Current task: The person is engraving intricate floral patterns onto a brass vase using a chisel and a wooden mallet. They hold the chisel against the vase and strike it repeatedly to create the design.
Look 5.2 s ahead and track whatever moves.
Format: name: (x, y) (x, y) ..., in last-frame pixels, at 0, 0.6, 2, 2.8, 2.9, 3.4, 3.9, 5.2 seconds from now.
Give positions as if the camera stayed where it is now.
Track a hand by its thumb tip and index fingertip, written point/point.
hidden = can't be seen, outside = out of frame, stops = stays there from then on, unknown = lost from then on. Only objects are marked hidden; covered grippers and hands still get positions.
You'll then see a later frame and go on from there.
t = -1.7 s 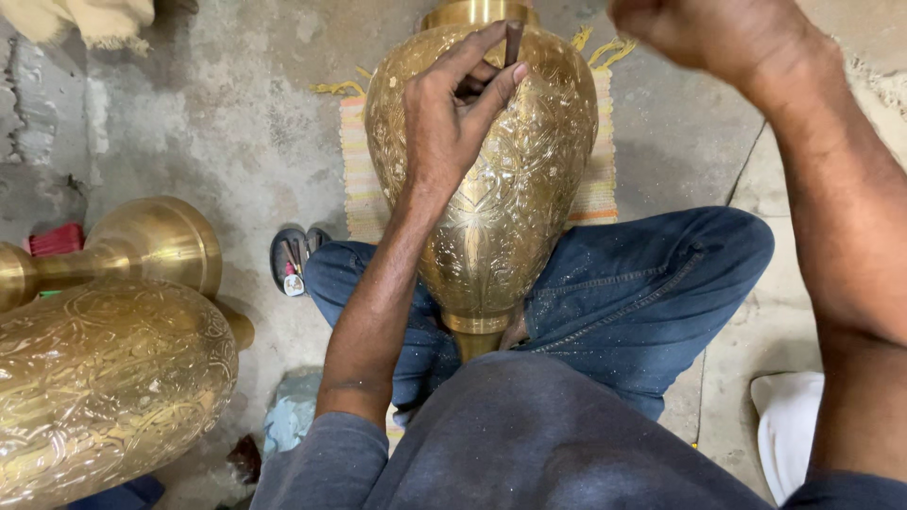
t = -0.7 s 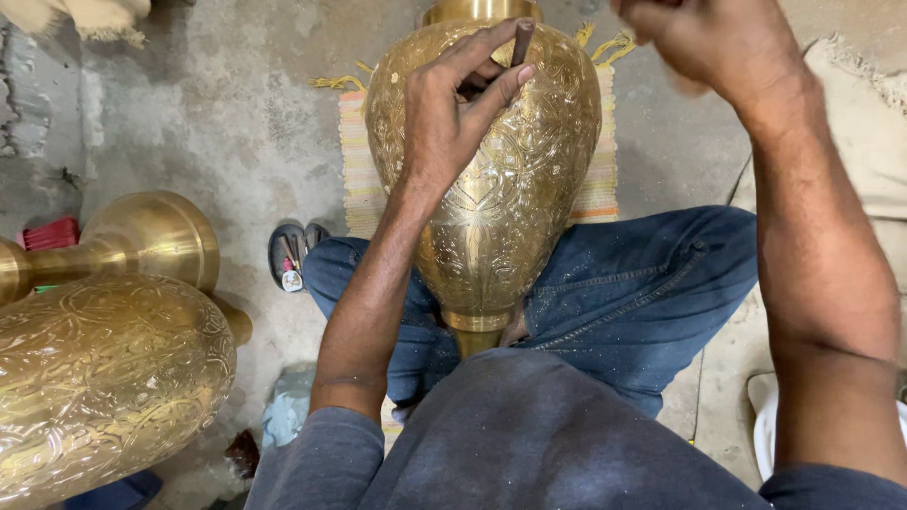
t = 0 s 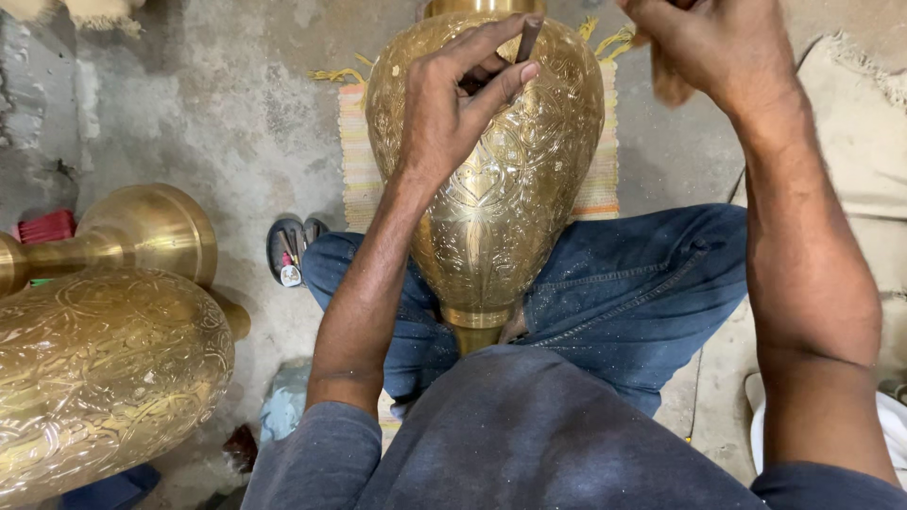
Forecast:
metal chisel: (527, 41) (527, 42) (530, 48) (535, 50) (530, 59) stops
wooden mallet: (669, 74) (638, 18) (628, 21) (683, 23) (597, 36) (595, 39) (617, 23) (694, 44)
left hand: (530, 77)/(522, 23) (531, 77)/(520, 26) (530, 83)/(527, 32) (533, 86)/(531, 33) (534, 88)/(531, 37) stops
right hand: (643, 7)/(655, 39) (640, 48)/(648, 23) (643, 51)/(673, 52) (642, 49)/(654, 42) (648, 66)/(658, 52) (646, 68)/(658, 59) (640, 77)/(648, 58) (661, 50)/(670, 49)

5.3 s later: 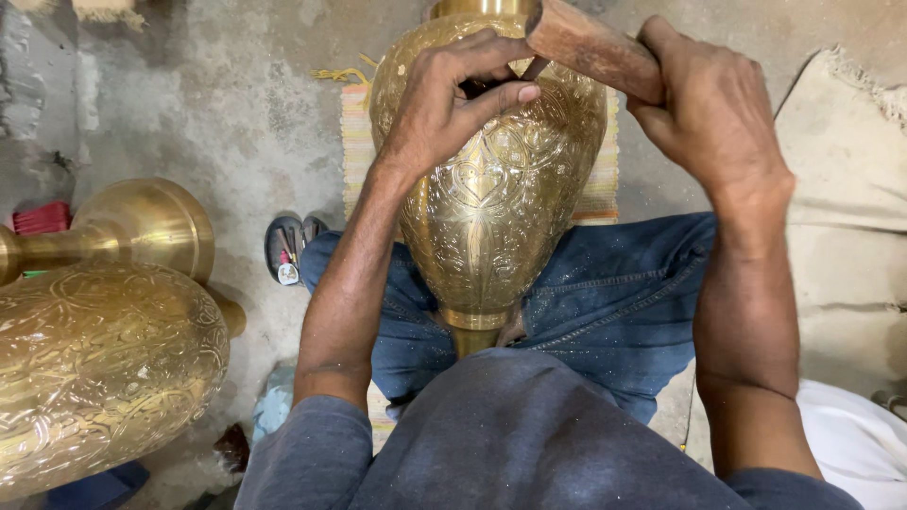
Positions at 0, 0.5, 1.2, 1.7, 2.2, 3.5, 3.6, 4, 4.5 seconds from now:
metal chisel: (534, 68) (533, 62) (519, 61) (520, 63) (521, 64) (521, 72) (525, 66) (519, 74) (510, 77)
wooden mallet: (602, 51) (740, 34) (617, 26) (626, 31) (677, 38) (601, 50) (668, 54) (602, 52) (608, 64)
left hand: (536, 96)/(534, 49) (527, 98)/(531, 48) (518, 93)/(516, 42) (521, 94)/(518, 40) (521, 95)/(519, 43) (522, 100)/(521, 47) (520, 100)/(521, 47) (517, 104)/(522, 54) (505, 107)/(509, 58)
right hand: (653, 75)/(660, 62) (693, 45)/(716, 54) (660, 49)/(674, 30) (641, 56)/(660, 48) (643, 53)/(663, 54) (654, 71)/(658, 47) (641, 70)/(656, 68) (638, 87)/(651, 49) (638, 104)/(660, 82)

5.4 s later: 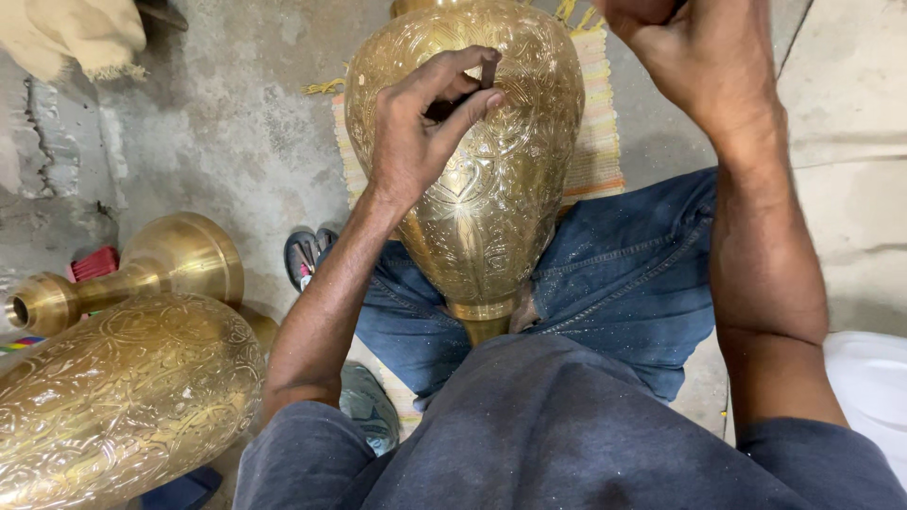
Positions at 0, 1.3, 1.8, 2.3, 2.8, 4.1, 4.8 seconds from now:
wooden mallet: (645, 10) (594, 15) (583, 17) (582, 15) (581, 15) (568, 38) (641, 29)
left hand: (491, 103)/(481, 60) (494, 100)/(484, 59) (500, 101)/(489, 58) (498, 104)/(488, 59) (500, 102)/(489, 57) (503, 100)/(496, 65) (503, 98)/(500, 52)
right hand: (625, 15)/(655, 30) (628, 37)/(642, 38) (644, 44)/(642, 19) (639, 36)/(635, 8) (639, 32)/(638, 19) (620, 58)/(623, 38) (604, 53)/(629, 57)

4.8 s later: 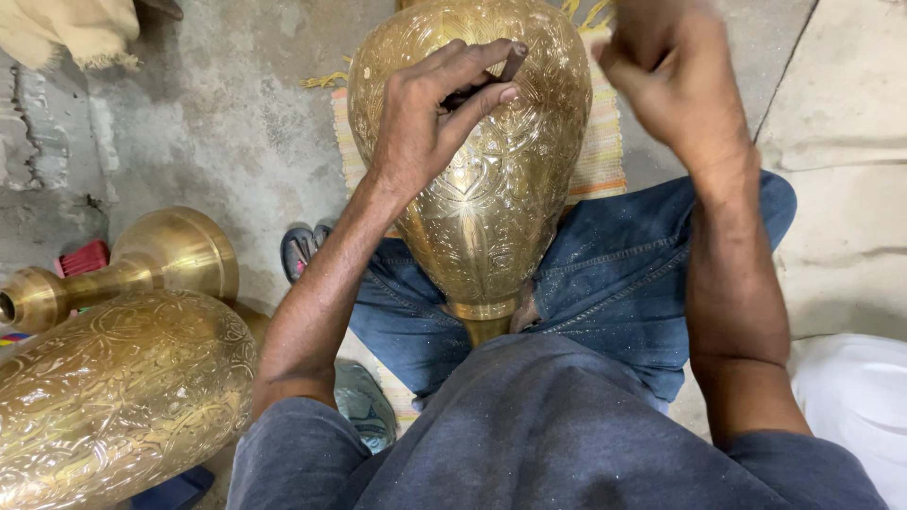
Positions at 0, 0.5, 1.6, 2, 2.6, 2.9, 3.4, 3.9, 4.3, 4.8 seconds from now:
metal chisel: (513, 64) (515, 65) (517, 73) (522, 68) (519, 75) (521, 74) (524, 74) stops
wooden mallet: (649, 28) (656, 33) (589, 58) (688, 44) (598, 69) (602, 68) (612, 71) (607, 76) (665, 64) (677, 62)
left hand: (509, 95)/(507, 49) (513, 96)/(515, 52) (516, 105)/(519, 52) (516, 102)/(523, 46) (518, 102)/(526, 52) (516, 103)/(524, 52) (512, 104)/(522, 55) (514, 106)/(529, 54) stops
right hand: (610, 52)/(636, 57) (609, 62)/(636, 75) (633, 84)/(642, 69) (631, 60)/(656, 62) (634, 103)/(644, 92) (637, 96)/(649, 92) (640, 89)/(652, 83) (652, 89)/(647, 88) (623, 92)/(646, 88) (621, 81)/(644, 74)

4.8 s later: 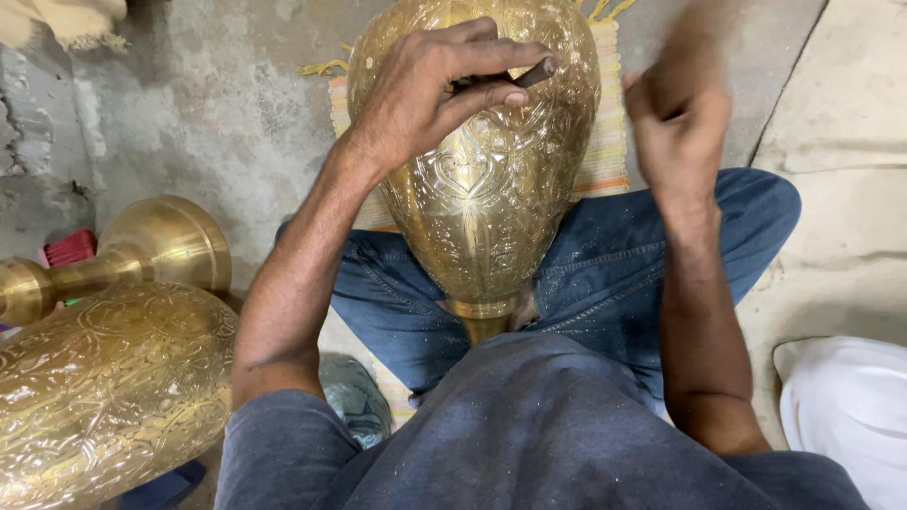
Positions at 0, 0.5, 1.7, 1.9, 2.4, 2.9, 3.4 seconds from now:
metal chisel: (534, 75) (535, 77) (538, 90) (535, 93) (524, 90) (525, 78) (339, 82)
wooden mallet: (686, 60) (691, 63) (713, 72) (679, 85) (693, 65) (675, 53) (604, 102)
left hand: (524, 100)/(540, 49) (520, 105)/(543, 54) (517, 116)/(544, 73) (512, 121)/(539, 80) (504, 115)/(530, 72) (506, 105)/(533, 60) (360, 94)/(334, 68)
right hand: (628, 77)/(652, 71) (638, 87)/(654, 73) (632, 96)/(640, 106) (631, 90)/(655, 85) (619, 98)/(629, 105) (622, 101)/(641, 108) (610, 124)/(630, 106)

